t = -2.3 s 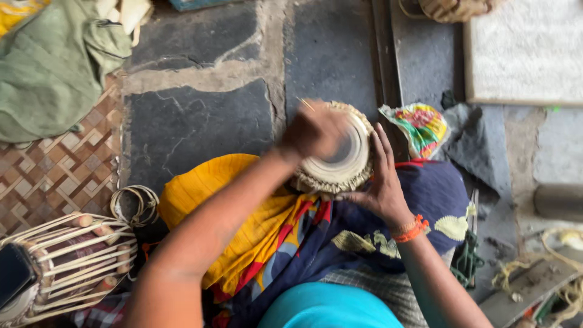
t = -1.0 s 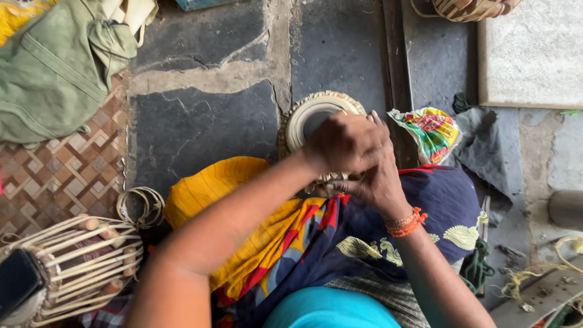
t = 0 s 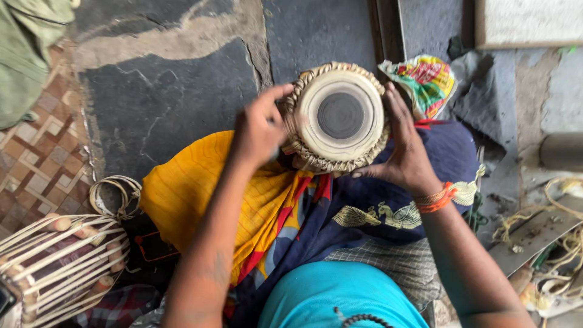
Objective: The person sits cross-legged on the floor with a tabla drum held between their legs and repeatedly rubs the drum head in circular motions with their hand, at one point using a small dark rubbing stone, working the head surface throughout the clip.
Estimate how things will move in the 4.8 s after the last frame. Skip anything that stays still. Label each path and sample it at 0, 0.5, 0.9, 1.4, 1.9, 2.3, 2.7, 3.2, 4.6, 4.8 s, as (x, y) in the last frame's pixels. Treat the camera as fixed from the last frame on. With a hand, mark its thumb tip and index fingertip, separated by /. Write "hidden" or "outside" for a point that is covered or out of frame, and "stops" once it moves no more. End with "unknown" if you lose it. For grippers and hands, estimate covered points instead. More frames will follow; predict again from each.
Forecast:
small tabla drum with braided rim: (337, 118) (364, 126) (363, 122) (354, 120) (338, 119) (333, 119) (335, 119) stops
small dark rubbing stone: hidden hidden (307, 172) (286, 149) hidden hidden hidden (360, 215) (414, 151) (416, 137)
left hand: (301, 118)/(284, 89) (349, 174)/(317, 115) (347, 176)/(311, 119) (325, 152)/(296, 100) (308, 147)/(282, 97) (307, 146)/(281, 95) (303, 142)/(281, 91) (363, 191)/(348, 168) (345, 198)/(338, 133) (359, 197)/(358, 140)
right hand: (354, 176)/(389, 89) (396, 195)/(420, 100) (355, 220)/(375, 152) (356, 189)/(383, 125) (336, 177)/(344, 132) (339, 174)/(350, 114) (346, 153)/(356, 102) (369, 211)/(351, 167) (438, 134)/(419, 119) (430, 108)/(422, 108)

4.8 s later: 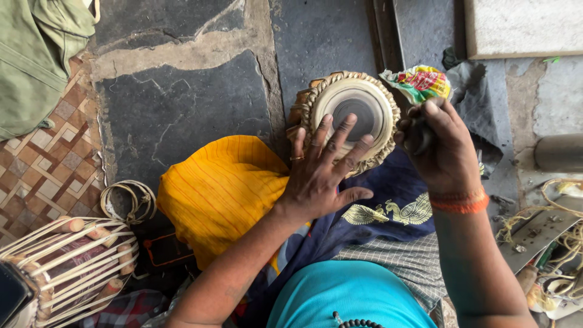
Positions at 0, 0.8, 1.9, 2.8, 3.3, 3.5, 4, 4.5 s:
small tabla drum with braided rim: (346, 121) (363, 114) (365, 121) (369, 118) (374, 113) (365, 121) (361, 124) (370, 111)
left hand: (367, 195)/(365, 141) (362, 176)/(322, 101) (361, 178)/(329, 99) (357, 167)/(327, 89) (352, 177)/(324, 105) (348, 173)/(319, 103) (350, 178)/(318, 102) (353, 176)/(321, 100)
right hand: (431, 110)/(424, 110) (359, 139)/(357, 132) (364, 98)/(369, 74) (356, 98)/(370, 86) (343, 161)/(348, 142) (343, 145)/(345, 125) (343, 133)/(348, 110) (334, 143)/(325, 122)

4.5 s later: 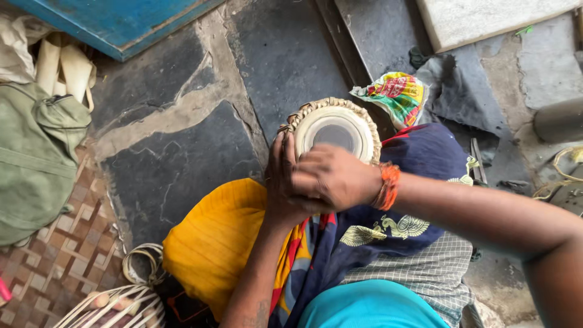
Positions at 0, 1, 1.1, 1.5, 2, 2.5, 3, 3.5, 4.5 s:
small tabla drum with braided rim: (333, 139) (336, 139) (334, 155) (332, 152) (337, 145) (339, 144) (337, 145) (328, 146) (320, 161)
left hand: (342, 197)/(289, 137) (339, 187)/(303, 134) (343, 196)/(296, 133) (344, 197)/(303, 135) (351, 194)/(309, 132) (349, 184)/(307, 126) (349, 192)/(299, 127) (328, 199)/(282, 149) (324, 208)/(274, 149)
right hand: (317, 170)/(302, 152) (303, 179)/(305, 159) (311, 146)/(307, 130) (305, 143)/(297, 125) (299, 156)/(295, 139) (304, 149)/(302, 130) (310, 153)/(313, 130) (322, 196)/(304, 182) (393, 61)/(376, 84)

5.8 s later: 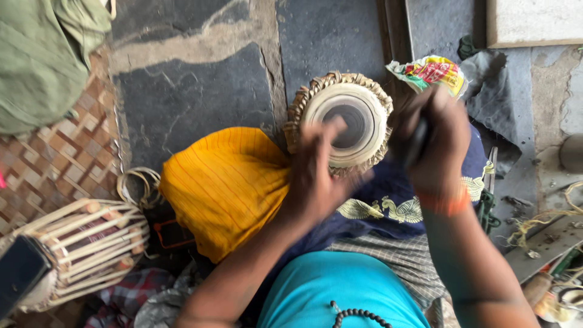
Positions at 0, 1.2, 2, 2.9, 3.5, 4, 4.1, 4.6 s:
small tabla drum with braided rim: (342, 124) (329, 113) (323, 115) (319, 111) (318, 113) (316, 102) (320, 105) (334, 106)
left hand: (364, 161)/(336, 121) (362, 87)/(368, 78) (351, 50)/(355, 40) (349, 44)/(353, 35) (353, 45)/(355, 37) (359, 67)/(363, 60) (340, 53)/(342, 45) (357, 98)/(359, 91)
right hand: (440, 96)/(410, 127) (332, 166)/(379, 106) (329, 158)/(361, 96) (326, 152)/(369, 79) (327, 153)/(364, 82) (330, 152)/(363, 83) (331, 147)/(371, 74) (373, 152)/(382, 85)

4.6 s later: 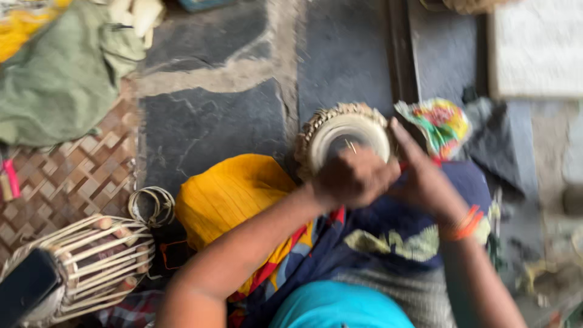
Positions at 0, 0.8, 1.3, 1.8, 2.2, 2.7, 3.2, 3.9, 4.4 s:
small tabla drum with braided rim: (346, 144) (350, 147) (352, 156) (348, 151) (349, 158) (346, 148) (349, 155) (349, 148) (351, 157)
left hand: (368, 138)/(371, 132) (372, 135)/(367, 140) (370, 133)/(367, 134) (379, 167)/(375, 165) (361, 138)/(357, 137) (372, 165)/(368, 161) (380, 137)/(377, 132) (398, 162)/(394, 154) (395, 124)/(390, 117)
right hand: (382, 188)/(392, 128) (354, 195)/(393, 139) (361, 204)/(395, 140) (360, 204)/(377, 158) (360, 206)/(394, 144) (357, 208)/(373, 161) (360, 201)/(395, 142) (360, 202)/(398, 144) (361, 198)/(402, 139)

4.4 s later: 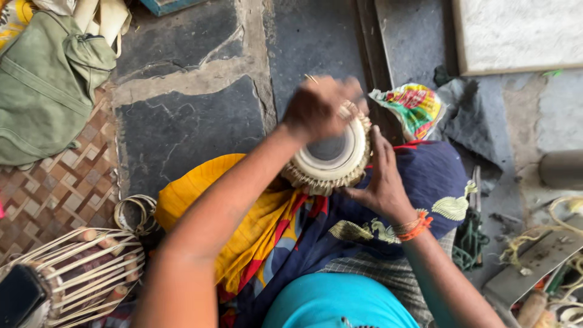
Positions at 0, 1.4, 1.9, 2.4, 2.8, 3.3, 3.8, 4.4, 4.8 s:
left hand: (364, 111)/(359, 105) (381, 144)/(379, 132) (362, 126)/(358, 115) (371, 131)/(365, 118) (354, 121)/(352, 115) (359, 143)/(358, 133) (357, 140)/(357, 127) (368, 138)/(372, 120) (380, 157)/(390, 139)
right hand: (342, 188)/(376, 126) (343, 189)/(375, 130) (347, 183)/(383, 122) (364, 181)/(372, 115) (348, 182)/(368, 122) (333, 195)/(368, 145) (337, 192)/(373, 140) (336, 194)/(371, 145) (342, 190)/(374, 145)

